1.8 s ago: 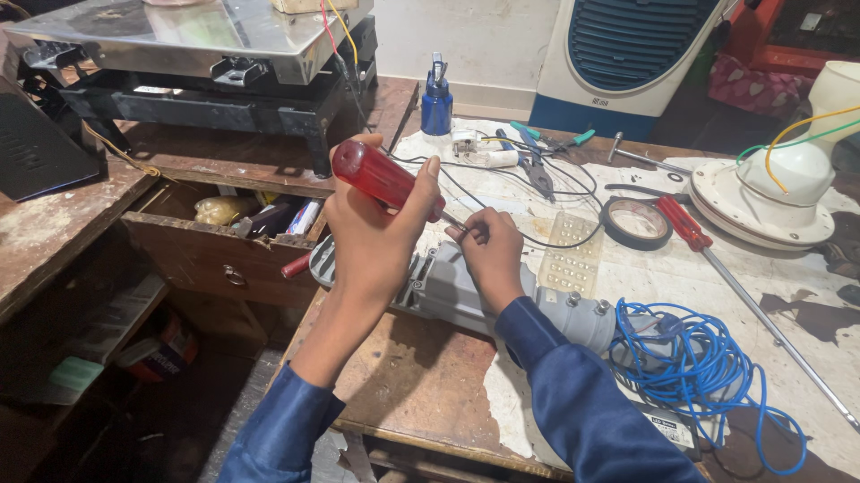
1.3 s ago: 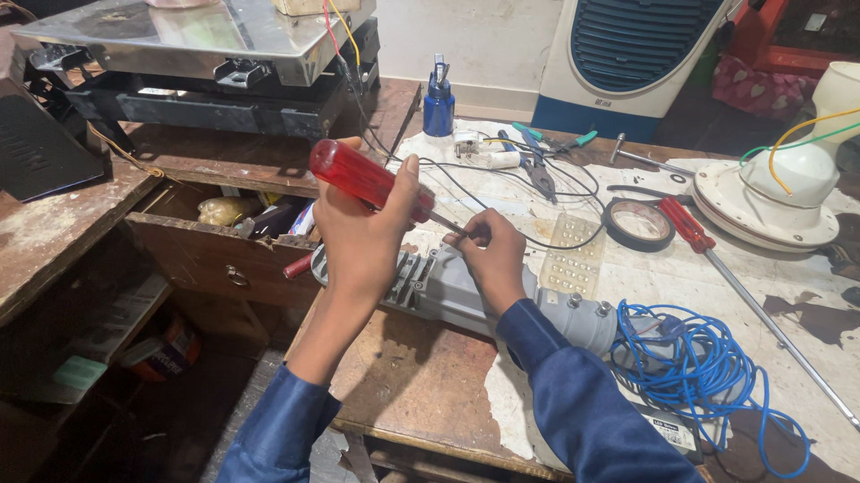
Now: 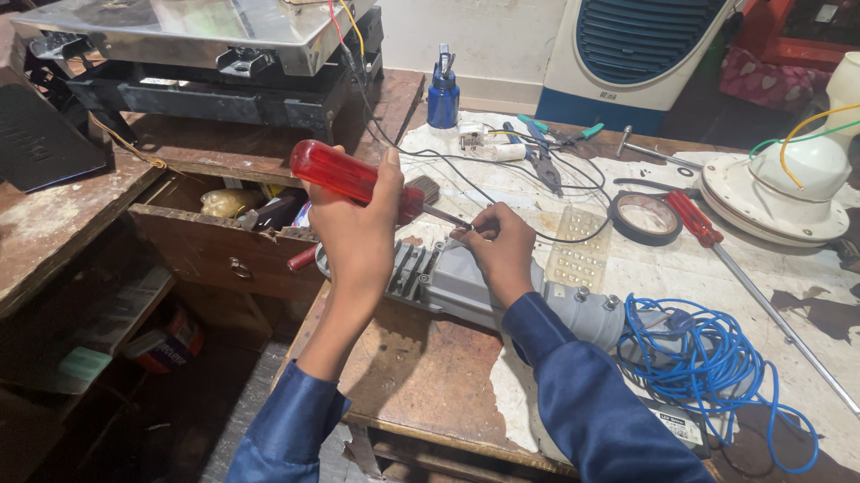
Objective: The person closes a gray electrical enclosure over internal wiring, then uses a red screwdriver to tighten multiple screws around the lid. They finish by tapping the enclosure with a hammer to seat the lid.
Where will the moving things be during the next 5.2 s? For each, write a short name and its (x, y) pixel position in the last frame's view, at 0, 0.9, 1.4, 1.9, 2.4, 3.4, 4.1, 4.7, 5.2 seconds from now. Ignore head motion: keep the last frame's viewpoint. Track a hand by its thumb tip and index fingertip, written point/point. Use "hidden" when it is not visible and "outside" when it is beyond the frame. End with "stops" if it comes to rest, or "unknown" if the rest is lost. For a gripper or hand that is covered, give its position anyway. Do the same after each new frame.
short red-handled screwdriver: (374, 185) (375, 184) (393, 183) (405, 187) (418, 201) (434, 212) (412, 201) (405, 140) (454, 147)
left hand: (392, 159)/(346, 148) (399, 159)/(350, 143) (433, 172)/(381, 131) (443, 187)/(391, 134) (460, 210)/(409, 150) (463, 230)/(421, 173) (449, 209)/(403, 163) (427, 148)/(386, 107) (489, 140)/(427, 99)
right hand: (458, 234)/(477, 229) (460, 233)/(476, 230) (467, 230)/(477, 228) (468, 233)/(476, 228) (465, 232)/(474, 230) (447, 250)/(460, 224) (423, 295)/(421, 217) (424, 290)/(443, 240) (419, 263)/(447, 233)

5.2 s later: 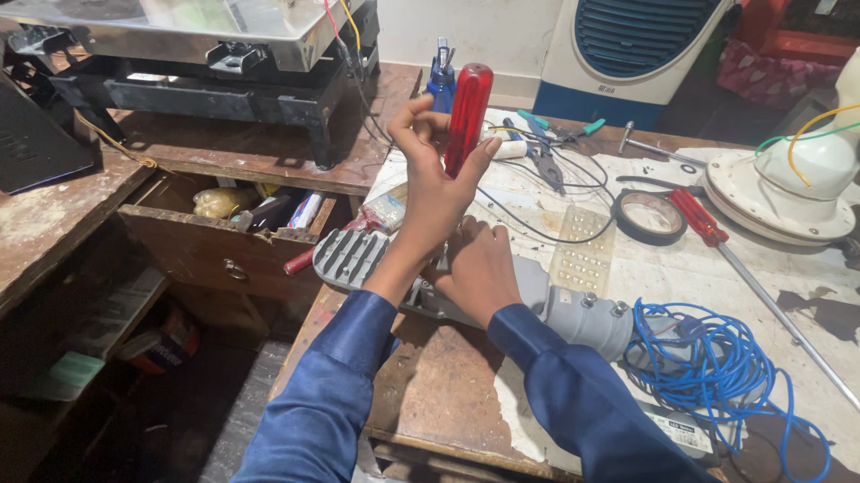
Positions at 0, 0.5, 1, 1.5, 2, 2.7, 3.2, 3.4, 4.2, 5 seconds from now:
short red-handled screwdriver: (460, 150) (476, 94) (451, 144) (449, 145) (450, 147) (447, 144) (450, 137) (454, 138) (460, 154) (463, 147)
gray finned lamp enclosure: (464, 288) (481, 296) (486, 292) (482, 286) (482, 289) (475, 285) stops
left hand: (497, 143)/(431, 100) (471, 141)/(466, 31) (482, 85)/(479, 55) (458, 54)/(462, 51) (457, 61)/(465, 49) (461, 55)/(468, 46) (485, 71)/(471, 53) (467, 63)/(478, 55) (514, 59)/(482, 62) (493, 47)/(494, 32)
right hand: (421, 269)/(449, 238) (470, 305)/(481, 265) (480, 265)/(472, 247) (523, 249)/(528, 263) (499, 269)/(512, 260) (503, 261)/(512, 259) (506, 252)/(513, 254) stops

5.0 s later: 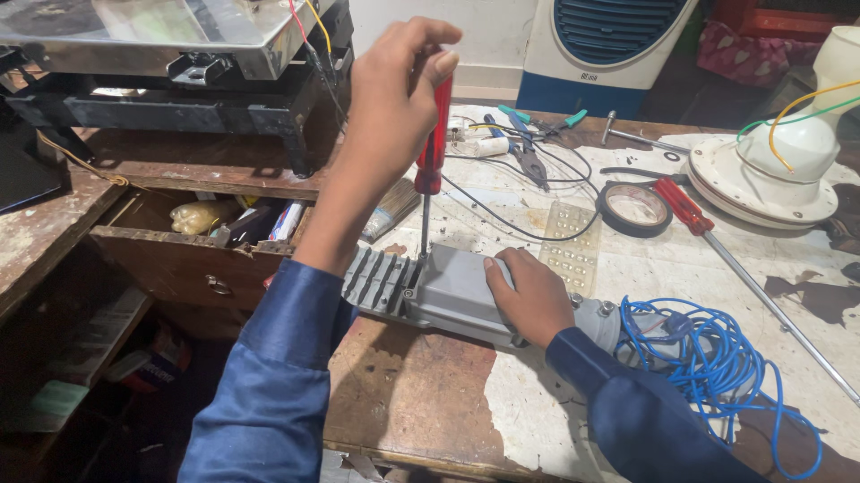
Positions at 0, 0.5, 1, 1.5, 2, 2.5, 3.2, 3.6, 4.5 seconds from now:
short red-handled screwdriver: (430, 158) (433, 160) (430, 160) (432, 153) (437, 160) (436, 158) (447, 165) (450, 163) (436, 99)
left hand: (453, 53)/(453, 37) (458, 75)/(451, 36) (472, 82)/(434, 44) (427, 103)/(456, 56) (446, 81)/(456, 63) (444, 66)/(451, 41) (464, 81)/(470, 70) (469, 58)/(472, 77) (458, 50)/(437, 50)

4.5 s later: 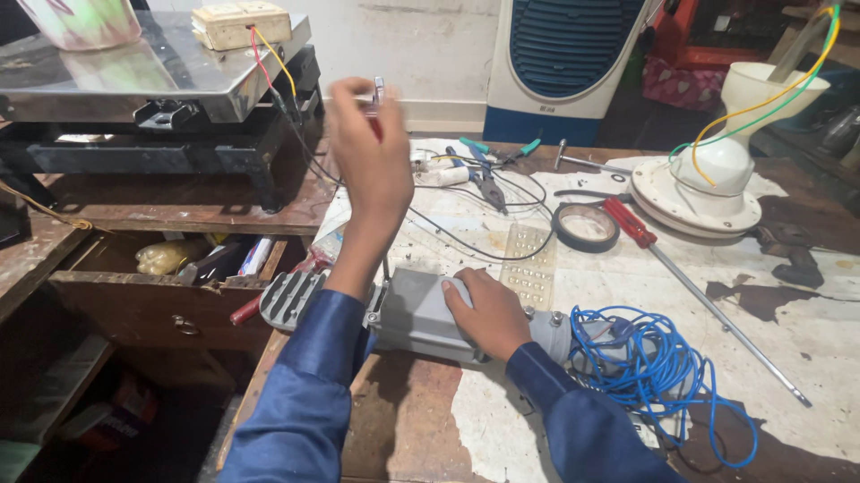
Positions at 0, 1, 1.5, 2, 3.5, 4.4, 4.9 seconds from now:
short red-handled screwdriver: (378, 134) (384, 124) (354, 137) (370, 199) (372, 201) (375, 164) (382, 151)
left hand: (392, 92)/(376, 93) (400, 80)/(369, 90) (370, 106)/(344, 118) (398, 131)/(376, 122) (413, 150)/(398, 158) (406, 142)/(384, 150) (409, 122)/(377, 104)
right hand: (447, 287)/(457, 283) (447, 282)/(457, 279) (444, 286)/(454, 281) (447, 277)/(456, 282) (444, 286)/(453, 281) (450, 280)/(453, 275) (460, 272)/(458, 275)

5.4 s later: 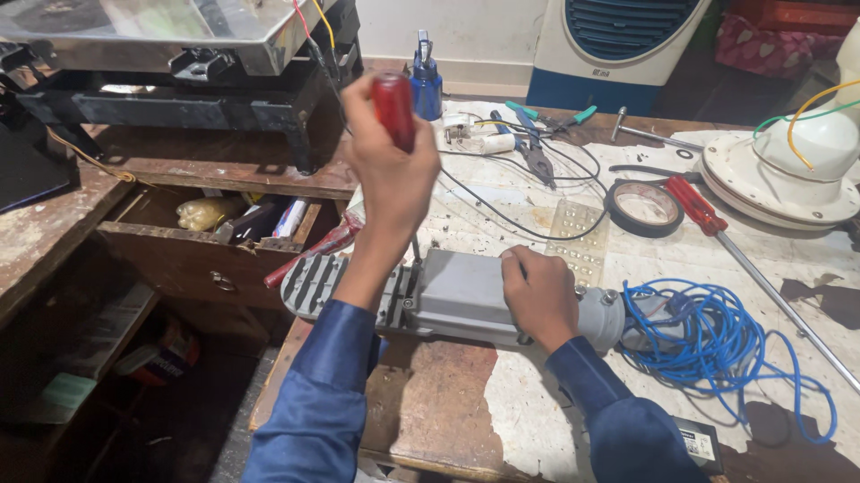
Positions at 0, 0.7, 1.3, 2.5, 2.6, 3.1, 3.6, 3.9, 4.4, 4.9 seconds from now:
short red-handled screwdriver: (399, 127) (502, 144) (511, 258) (409, 289) (412, 263) (437, 194) (406, 215) (416, 230) (438, 232) (422, 230)
gray finned lamp enclosure: (460, 295) (459, 301) (461, 317) (468, 319) (470, 309) (468, 302) (468, 299) (464, 299) (463, 296) (459, 289)
left hand: (421, 115)/(388, 73) (540, 169)/(502, 61) (522, 282)/(521, 212) (344, 315)/(346, 296) (352, 300)/(350, 274) (423, 219)/(393, 198) (399, 238)/(376, 218) (404, 240)/(388, 215) (432, 248)/(426, 221) (353, 237)/(324, 212)
right hand: (507, 254)/(504, 260) (517, 261)/(514, 265) (530, 241)/(509, 245) (571, 223)/(496, 240) (564, 222)/(496, 240) (463, 328)/(479, 259) (479, 330)/(475, 255) (477, 329)/(475, 256) (476, 325)/(476, 254) (472, 318)/(472, 251)

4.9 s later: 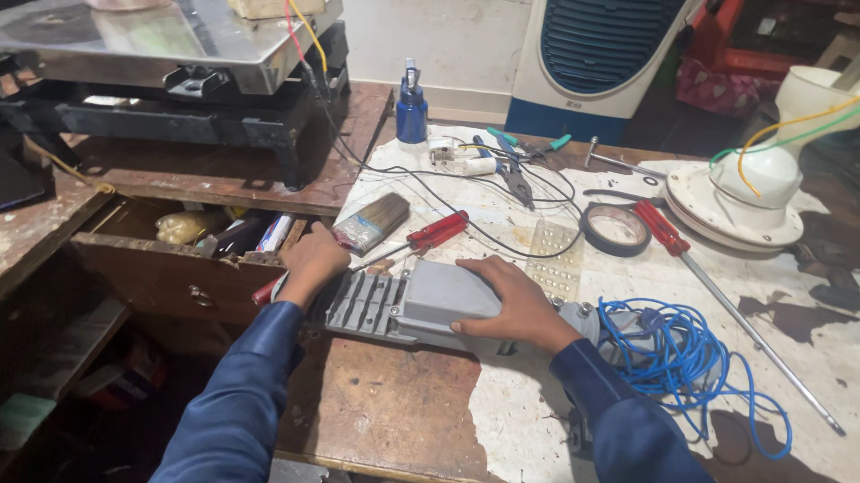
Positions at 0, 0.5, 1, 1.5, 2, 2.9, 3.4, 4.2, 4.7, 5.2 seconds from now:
paintbrush with dark red handle: (336, 240) (291, 200) (232, 184) (216, 195) (225, 217) (191, 334) (265, 400) (337, 407) (191, 246) (190, 308)
left hand: (344, 250)/(315, 226) (286, 220)/(289, 190) (219, 175)/(242, 169) (243, 216)/(252, 157) (303, 244)/(256, 168) (287, 304)/(279, 305) (311, 320)/(276, 308) (383, 364)/(359, 336) (246, 254)/(204, 234) (246, 287)/(193, 255)
right hand: (460, 328)/(459, 264) (455, 333)/(461, 271) (453, 336)/(459, 272) (454, 337)/(459, 273) (454, 338)/(460, 273) (448, 302)/(459, 261) (449, 290)/(460, 258) (446, 295)/(459, 256) (442, 330)/(459, 272) (445, 327)/(460, 271)

